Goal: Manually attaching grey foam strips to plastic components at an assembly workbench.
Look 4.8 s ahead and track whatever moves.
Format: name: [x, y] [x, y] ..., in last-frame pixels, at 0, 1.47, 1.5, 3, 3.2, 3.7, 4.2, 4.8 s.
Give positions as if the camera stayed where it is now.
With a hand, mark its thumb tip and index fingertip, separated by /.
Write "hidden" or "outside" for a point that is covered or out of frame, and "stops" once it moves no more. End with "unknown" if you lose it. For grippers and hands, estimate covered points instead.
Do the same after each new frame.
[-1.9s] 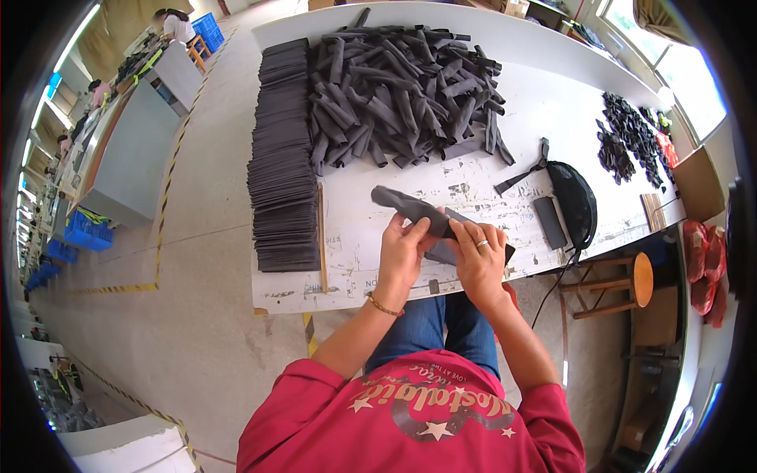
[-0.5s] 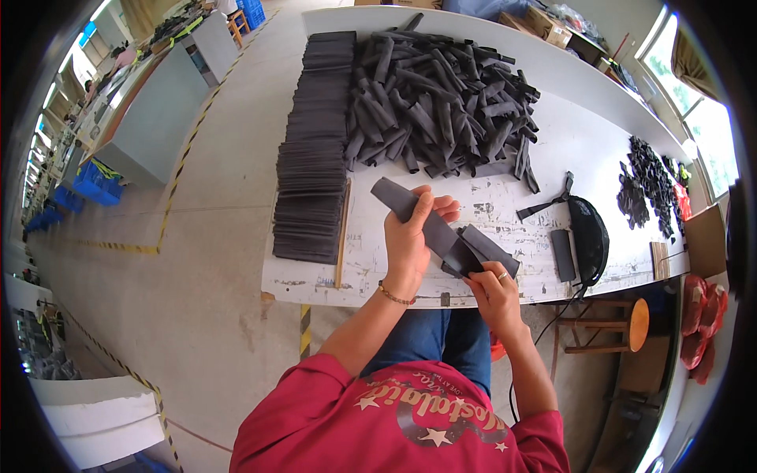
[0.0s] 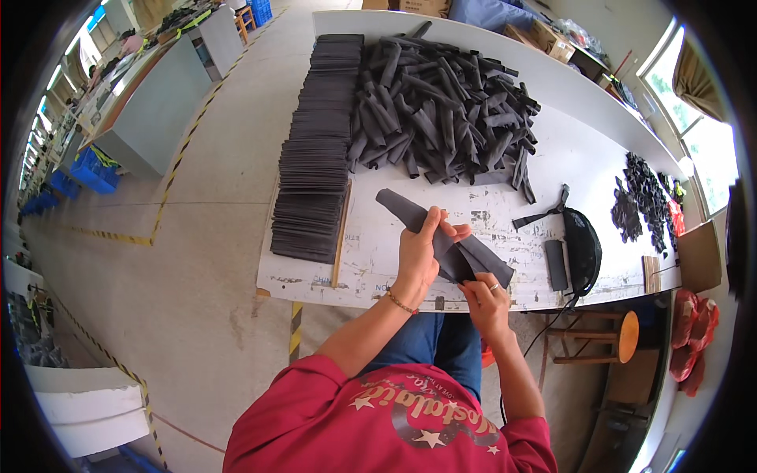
grey fabric sleeve: [426, 228] [421, 233] [422, 232] [431, 227] [433, 220] [442, 225] [472, 278] [459, 277]
left hand: [436, 208]/[446, 215] [431, 226]/[444, 227] [423, 223]/[436, 221] [405, 218]/[414, 213] [430, 235]/[433, 236] [446, 258]/[448, 260] [396, 204]/[398, 207] [394, 144]/[388, 141]
right hand: [464, 287]/[469, 285] [453, 265]/[457, 259] [453, 265]/[458, 259] [456, 258]/[461, 249] [456, 265]/[456, 251] [464, 255]/[458, 253] [500, 291]/[503, 287] [548, 282]/[552, 276]

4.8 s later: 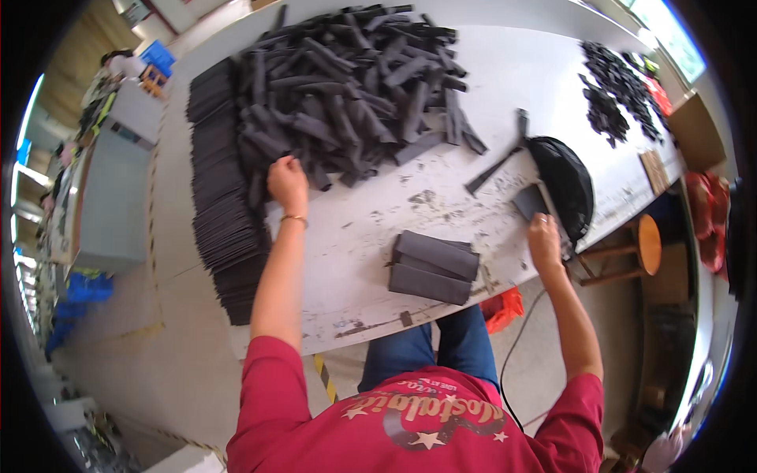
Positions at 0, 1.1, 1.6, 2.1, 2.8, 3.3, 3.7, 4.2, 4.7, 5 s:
grey fabric sleeve: hidden [332, 231] [340, 251] [350, 257] [323, 255] [337, 260] [339, 262] [339, 260] [332, 261] [320, 269]
flat dark plastic strip: [533, 209] [403, 314] [416, 288] [423, 294] [377, 294] [384, 294] hidden hidden hidden hidden
left hand: [297, 159]/[291, 158] [345, 240]/[348, 224] [346, 243]/[348, 232] [363, 253]/[363, 234] [358, 258]/[378, 249] [342, 248]/[363, 237] [341, 254]/[363, 241] [341, 256]/[364, 243] [331, 253]/[356, 238] [311, 256]/[335, 240]
right hand: [536, 231]/[538, 222] [411, 321]/[419, 299] [418, 289]/[414, 268] [412, 282]/[405, 264] [400, 294]/[400, 282] [406, 293]/[405, 287] [396, 287]/[395, 284] [391, 284]/[391, 280] [381, 287]/[386, 280] [400, 268]/[394, 261]

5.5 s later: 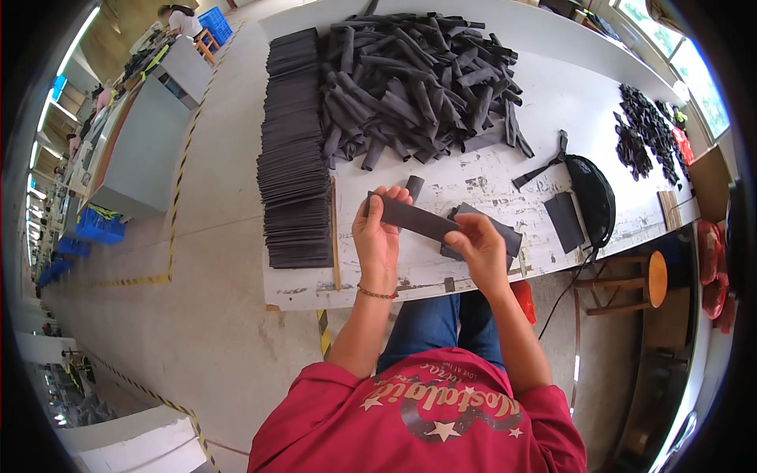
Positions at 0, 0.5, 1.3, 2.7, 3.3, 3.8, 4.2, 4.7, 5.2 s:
grey fabric sleeve: [416, 220] [441, 222] [446, 242] [480, 251] [480, 251] [480, 251] hidden hidden hidden
grey fabric sleeve: [412, 190] [412, 190] [412, 190] [378, 207] [401, 214] [410, 215] [420, 221] [399, 218] [386, 222]
flat dark plastic strip: [561, 223] [561, 223] [561, 223] [545, 242] [540, 268] [496, 266] [484, 255] [454, 249] [435, 251]
left hand: [375, 196]/[385, 190] [389, 201]/[403, 197] [415, 207]/[424, 209] [380, 208]/[367, 199] [398, 210]/[404, 204] [407, 209]/[414, 205] [418, 213]/[421, 205] [430, 217]/[430, 201] [425, 217]/[444, 218]
right hand: [453, 233]/[456, 229] [483, 247]/[480, 236] [473, 244]/[473, 246] [549, 254]/[551, 245] [542, 277]/[544, 266] [481, 272]/[489, 251] [467, 256]/[470, 236] [447, 253]/[459, 221] [437, 256]/[441, 241]

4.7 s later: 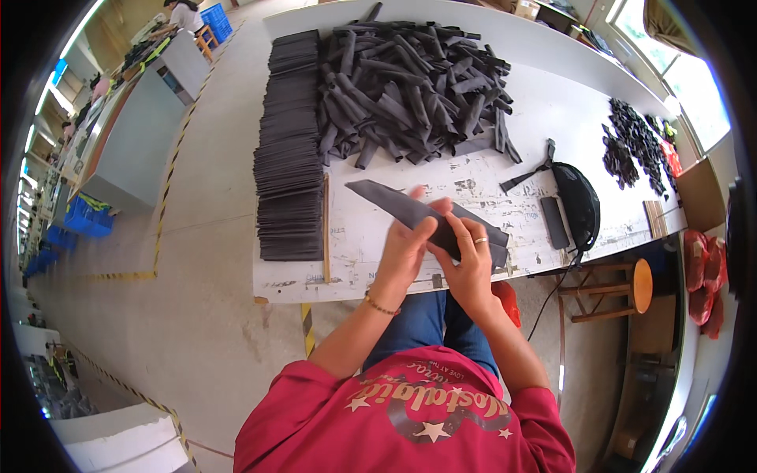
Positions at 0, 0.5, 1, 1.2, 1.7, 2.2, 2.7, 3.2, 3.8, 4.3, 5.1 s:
grey fabric sleeve: [396, 205] [386, 209] [393, 217] [401, 224] [398, 222] [386, 215] [389, 222] [391, 217] [388, 219] [379, 217] [415, 212]
flat dark plastic strip: [447, 236] [429, 240] hidden hidden hidden hidden hidden hidden hidden hidden hidden
left hand: [423, 211]/[423, 196] [418, 211]/[436, 214] [419, 215]/[439, 216] [397, 201]/[416, 198] [403, 208]/[425, 207] [375, 188]/[392, 186] [390, 193]/[404, 207] [394, 201]/[419, 201] [393, 205]/[418, 201] [369, 198]/[394, 183] [392, 211]/[394, 209]
right hand: [438, 247]/[451, 215] [428, 250]/[433, 235] [436, 254]/[439, 243] [448, 259]/[451, 250] [444, 248]/[445, 244] [438, 256]/[440, 251] [436, 256]/[437, 252] [435, 248]/[436, 245] [432, 245]/[431, 241] [436, 225]/[437, 230] [450, 240]/[458, 217]

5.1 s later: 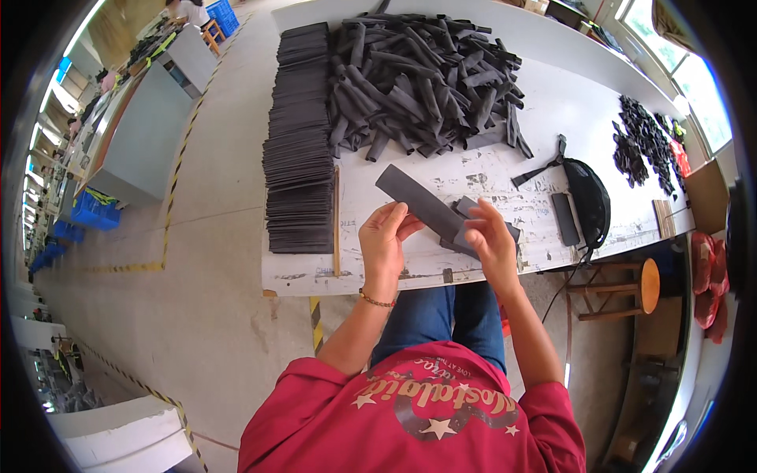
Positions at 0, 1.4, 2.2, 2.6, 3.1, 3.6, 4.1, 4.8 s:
grey fabric sleeve: [426, 206] [489, 223] [489, 223] [489, 223] hidden hidden hidden hidden
grey fabric sleeve: hidden hidden [392, 180] [399, 187] [397, 197] [399, 199] [407, 205] [418, 210]
flat dark plastic strip: [565, 219] [565, 219] [569, 214] [483, 241] [469, 240] [461, 249] [471, 239] [485, 237]
left hand: [402, 204]/[404, 203] [379, 151]/[381, 154] [378, 177]/[384, 176] [405, 186]/[405, 181] [401, 193]/[402, 189] [403, 196]/[408, 194] [413, 202]/[417, 199] [423, 207]/[431, 203]
right hand: [461, 235]/[469, 211] [544, 232]/[546, 230] [571, 226]/[570, 213] [476, 256]/[488, 233] [462, 255]/[470, 224] [458, 266]/[466, 252] [464, 249]/[464, 230] [478, 237]/[473, 228]

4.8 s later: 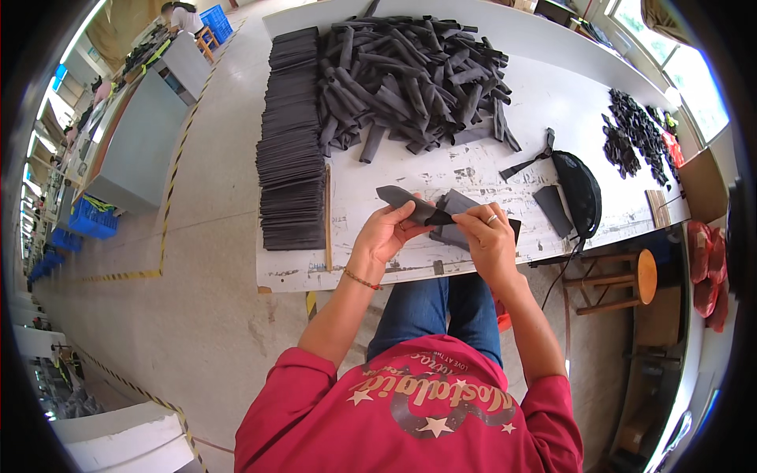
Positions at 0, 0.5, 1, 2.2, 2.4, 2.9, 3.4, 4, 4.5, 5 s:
grey fabric sleeve: [406, 203] [405, 199] [399, 207] [400, 211] [401, 209] [392, 206] [402, 215] [478, 219] stops
grey fabric sleeve: [371, 143] [371, 143] [371, 143] [371, 143] [371, 143] [371, 143] [371, 143] [371, 143] [364, 142] [380, 172]
flat dark plastic strip: [471, 225] [473, 226] [439, 237] hidden hidden hidden hidden hidden hidden hidden
left hand: [410, 200]/[419, 196] [424, 203]/[420, 188] [422, 202]/[439, 204] [404, 194]/[422, 187] [404, 194]/[421, 187] [386, 188]/[406, 177] [368, 188]/[384, 180] [340, 180]/[350, 172] [367, 137]/[356, 136] [374, 168]/[379, 176]
right hand: [465, 227]/[460, 217] [455, 230]/[451, 212] [434, 247]/[439, 228] [446, 239]/[447, 234] [446, 238]/[446, 234] [435, 224]/[441, 223] [440, 223]/[447, 219] [508, 231]/[508, 232] [546, 218]/[552, 213] [560, 216]/[560, 206]

